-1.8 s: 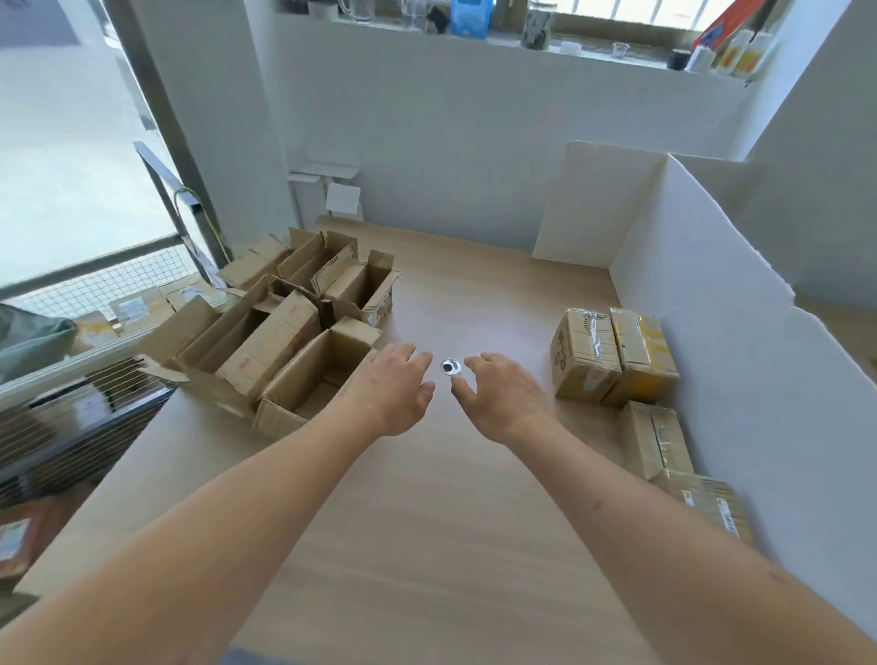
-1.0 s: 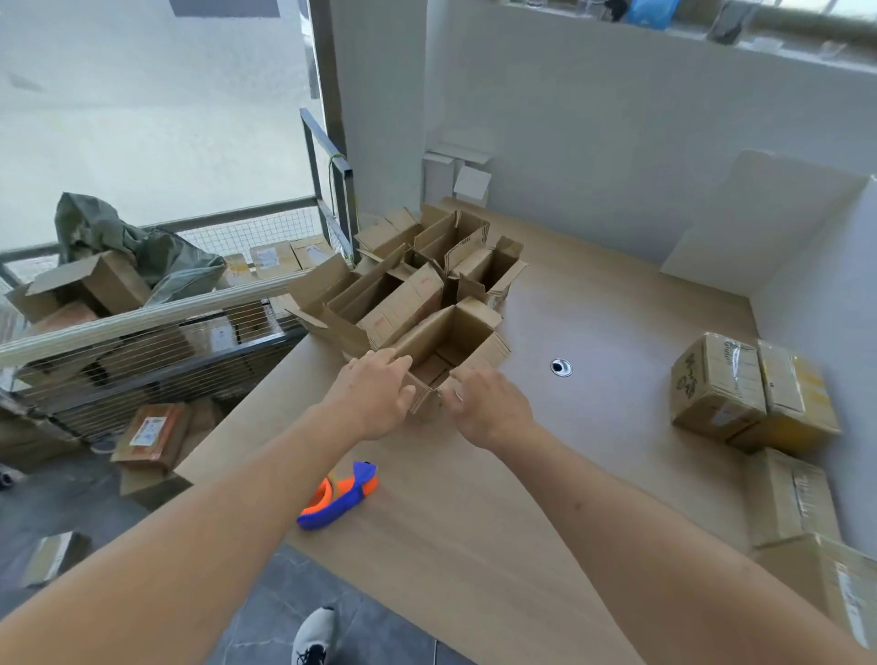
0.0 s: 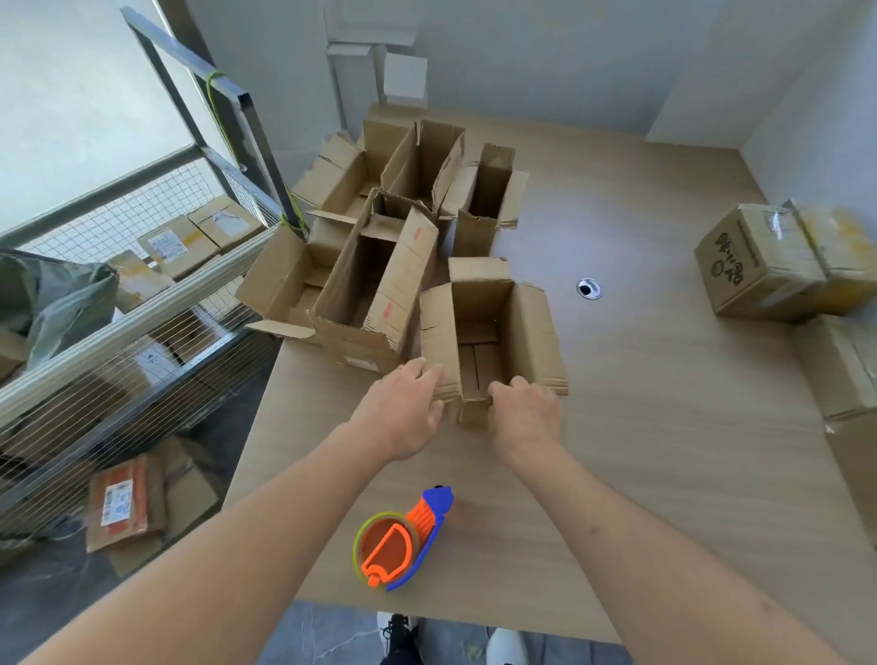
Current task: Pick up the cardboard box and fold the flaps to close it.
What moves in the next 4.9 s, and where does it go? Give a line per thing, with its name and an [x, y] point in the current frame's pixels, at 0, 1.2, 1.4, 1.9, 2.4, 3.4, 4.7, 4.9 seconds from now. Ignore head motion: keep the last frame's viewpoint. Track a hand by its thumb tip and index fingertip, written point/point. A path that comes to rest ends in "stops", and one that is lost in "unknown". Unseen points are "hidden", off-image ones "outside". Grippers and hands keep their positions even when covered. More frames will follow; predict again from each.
small brown cardboard box: [486, 343] [580, 444] [555, 457] [560, 467] [573, 467] [575, 445] [619, 476] [640, 501]
left hand: [440, 398]/[438, 365] [526, 441]/[500, 387] [508, 464]/[461, 398] [480, 460]/[463, 404] [512, 480]/[502, 462] [505, 457]/[503, 402] [537, 470]/[541, 415] [548, 492]/[555, 439]
right hand: [499, 412]/[493, 395] [654, 475]/[620, 446] [644, 486]/[604, 430] [638, 451]/[648, 448] [598, 467]/[612, 428] [611, 424]/[625, 411] [592, 457]/[607, 410] [596, 465]/[593, 423]

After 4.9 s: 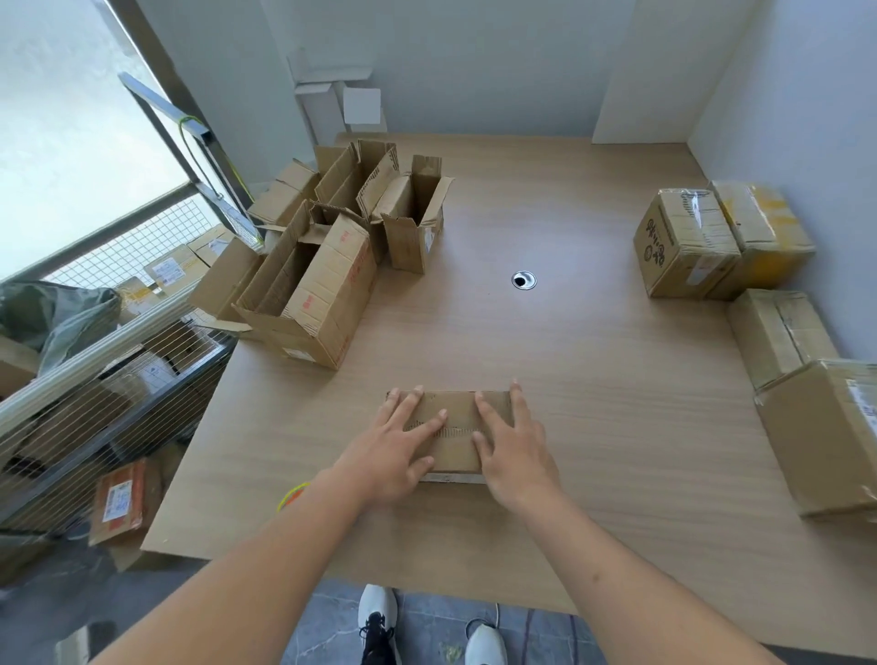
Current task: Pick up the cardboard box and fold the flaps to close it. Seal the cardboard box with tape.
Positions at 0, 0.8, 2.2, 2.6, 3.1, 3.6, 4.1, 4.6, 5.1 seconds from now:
small brown cardboard box: [455, 435] [349, 480] [342, 530] [342, 530] [342, 530] [342, 530] [342, 530] [342, 530] [320, 519]
blue and orange tape dispenser: [293, 496] [249, 509] [234, 534] [231, 550] [248, 540] [250, 550] [278, 520] [265, 516] [185, 549]
left hand: [434, 453]/[445, 406] [315, 526]/[306, 453] [286, 486]/[358, 432] [346, 491]/[373, 444] [331, 476]/[365, 438] [341, 474]/[371, 438] [338, 479]/[370, 437] [339, 478]/[371, 438] [343, 472]/[375, 437]
right hand: [477, 427]/[480, 390] [449, 459]/[448, 420] [400, 473]/[386, 466] [400, 468]/[392, 470] [434, 475]/[425, 481] [467, 463]/[473, 483] [456, 458]/[464, 477] [462, 462]/[469, 442] [423, 450]/[437, 417]

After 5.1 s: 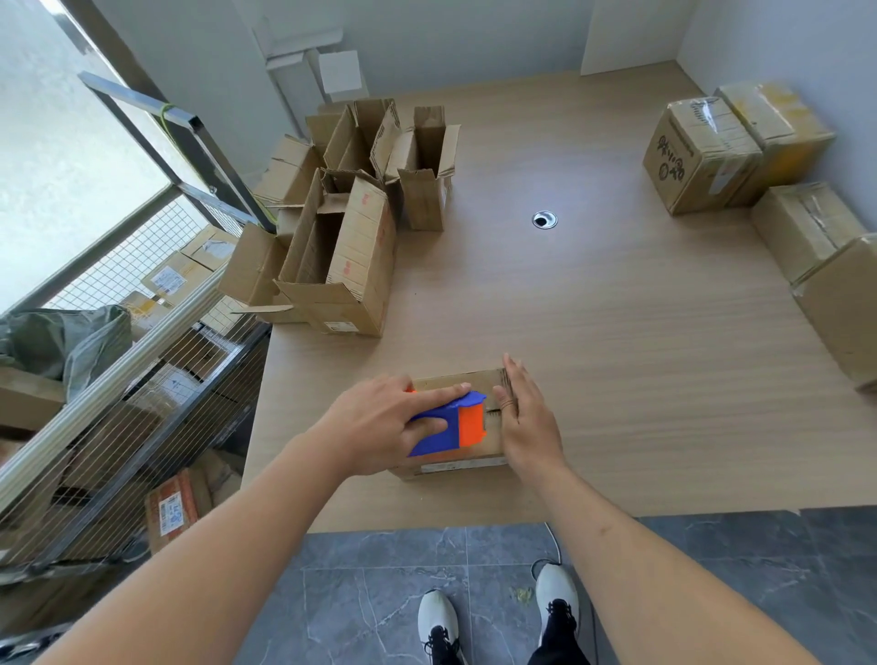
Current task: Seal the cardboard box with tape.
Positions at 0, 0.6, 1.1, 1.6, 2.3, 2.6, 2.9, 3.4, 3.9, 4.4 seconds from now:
small brown cardboard box: [463, 436] [431, 421] [435, 415] [445, 410] [461, 408] [469, 405] [459, 398] [439, 393] [447, 391] [447, 391]
blue and orange tape dispenser: [436, 424] [299, 433] [342, 439] [358, 456] [370, 458] [353, 452] [342, 440] [352, 426] [377, 415] [378, 413]
left hand: [442, 410]/[466, 373] [313, 414]/[336, 397] [350, 418]/[371, 398] [356, 443]/[378, 419] [377, 429]/[394, 425] [359, 423]/[376, 415] [342, 434]/[360, 390] [339, 445]/[364, 393] [364, 440]/[390, 383] [365, 435]/[395, 380]
right hand: [500, 386]/[505, 354] [498, 386]/[507, 352] [515, 388]/[513, 356] [413, 415]/[435, 365] [409, 418]/[432, 367] [411, 423]/[429, 370] [414, 449]/[411, 377] [443, 464]/[423, 394] [413, 390]/[411, 396] [425, 378]/[418, 392]

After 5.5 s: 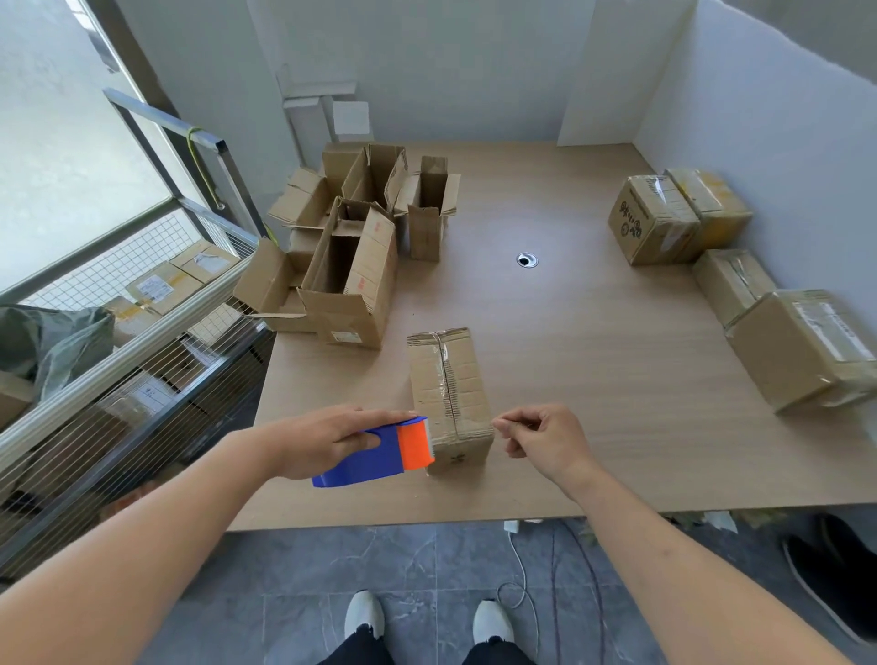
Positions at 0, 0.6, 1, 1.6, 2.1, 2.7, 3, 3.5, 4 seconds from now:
blue and orange tape dispenser: [377, 452] [360, 459] [372, 455] [378, 453] [378, 456] [354, 468] [355, 470] [363, 463] [354, 421]
left hand: [376, 436]/[414, 412] [363, 442]/[399, 420] [377, 437]/[406, 417] [377, 434]/[408, 413] [375, 443]/[404, 420] [348, 457]/[379, 433] [356, 452]/[383, 434] [366, 439]/[385, 427] [351, 412]/[369, 370]
right hand: [500, 427]/[497, 427] [500, 433]/[499, 429] [494, 429]/[495, 422] [446, 448]/[443, 395] [438, 433]/[433, 394] [433, 424]/[438, 389] [422, 434]/[436, 386] [416, 438]/[430, 389] [481, 440]/[444, 404]

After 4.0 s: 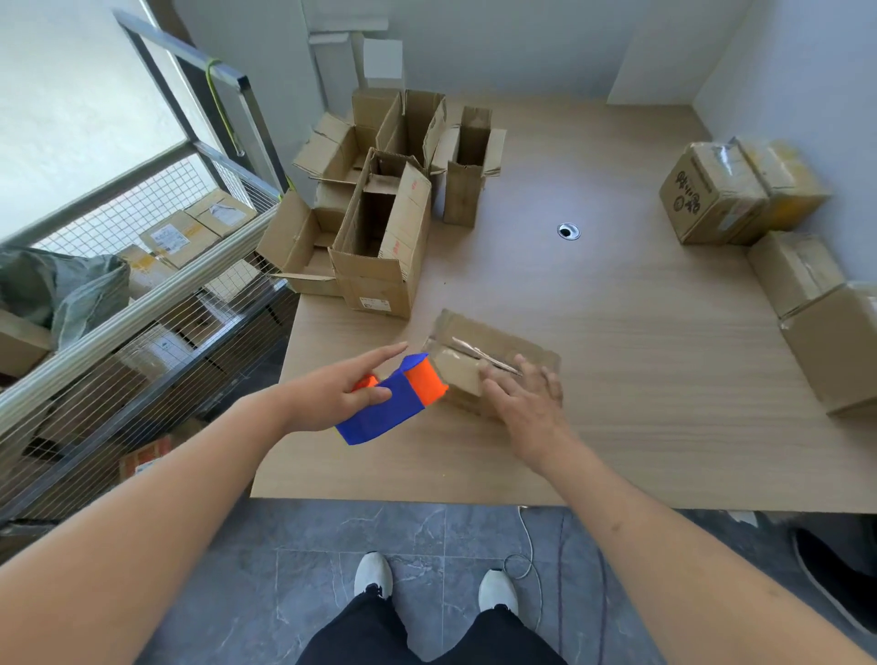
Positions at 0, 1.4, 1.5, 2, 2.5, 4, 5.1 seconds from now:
small brown cardboard box: [491, 361] [461, 360] [465, 362] [482, 366] stops
blue and orange tape dispenser: [392, 399] [386, 392] [388, 394] [400, 392] [419, 405] [375, 431] [385, 428]
left hand: [389, 389]/[409, 344] [369, 412]/[402, 364] [371, 414]/[404, 368] [384, 413]/[420, 367] [400, 419]/[443, 367] [381, 409]/[411, 388] [387, 406]/[416, 387]
right hand: [521, 426]/[484, 384] [496, 413]/[450, 371] [495, 416]/[449, 371] [438, 383]/[435, 375] [466, 372]/[461, 372] [517, 415]/[518, 411] [487, 428]/[499, 413]

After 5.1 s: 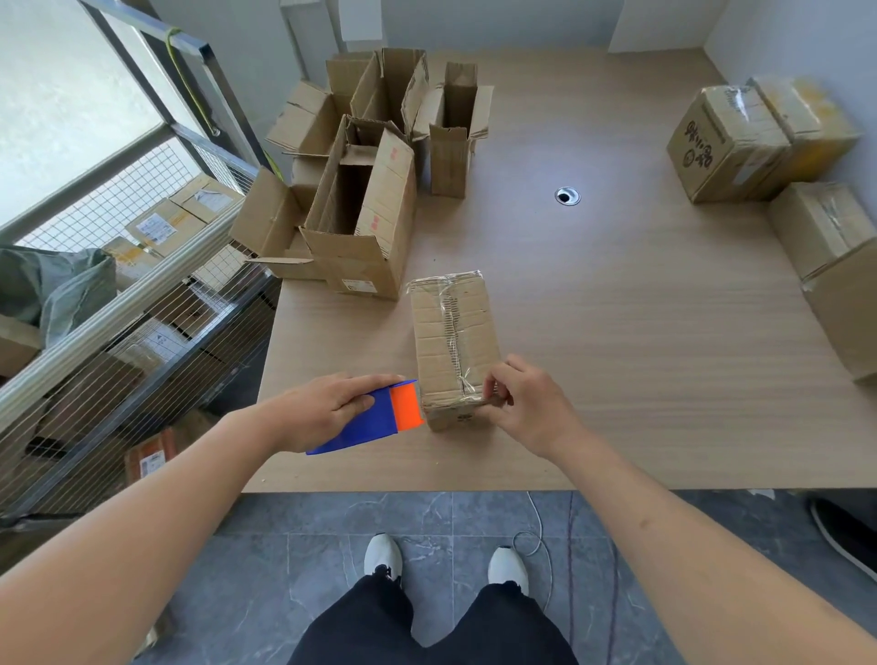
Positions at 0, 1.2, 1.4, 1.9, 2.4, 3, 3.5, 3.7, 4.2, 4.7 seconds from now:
small brown cardboard box: [455, 348] [420, 337] [422, 335] [428, 333] [432, 333] [453, 341] [475, 343] [488, 343] [494, 344] [494, 351]
blue and orange tape dispenser: [369, 418] [380, 432] [392, 433] [376, 412] [400, 400] [361, 416] stops
left hand: [368, 395]/[399, 373] [376, 409]/[405, 388] [388, 405]/[411, 391] [372, 401]/[386, 367] [399, 407]/[402, 370] [456, 420]/[458, 403] [465, 420]/[461, 400] [497, 407]/[494, 392] [494, 409]/[494, 401] [456, 417]/[457, 369]
right hand: [478, 413]/[490, 397] [443, 390]/[461, 338] [438, 397]/[461, 338] [438, 399]/[463, 342] [430, 395]/[468, 346] [470, 424]/[479, 352] [500, 424]/[491, 386] [520, 411]/[521, 399] [523, 401]/[527, 407] [524, 411]/[523, 405]

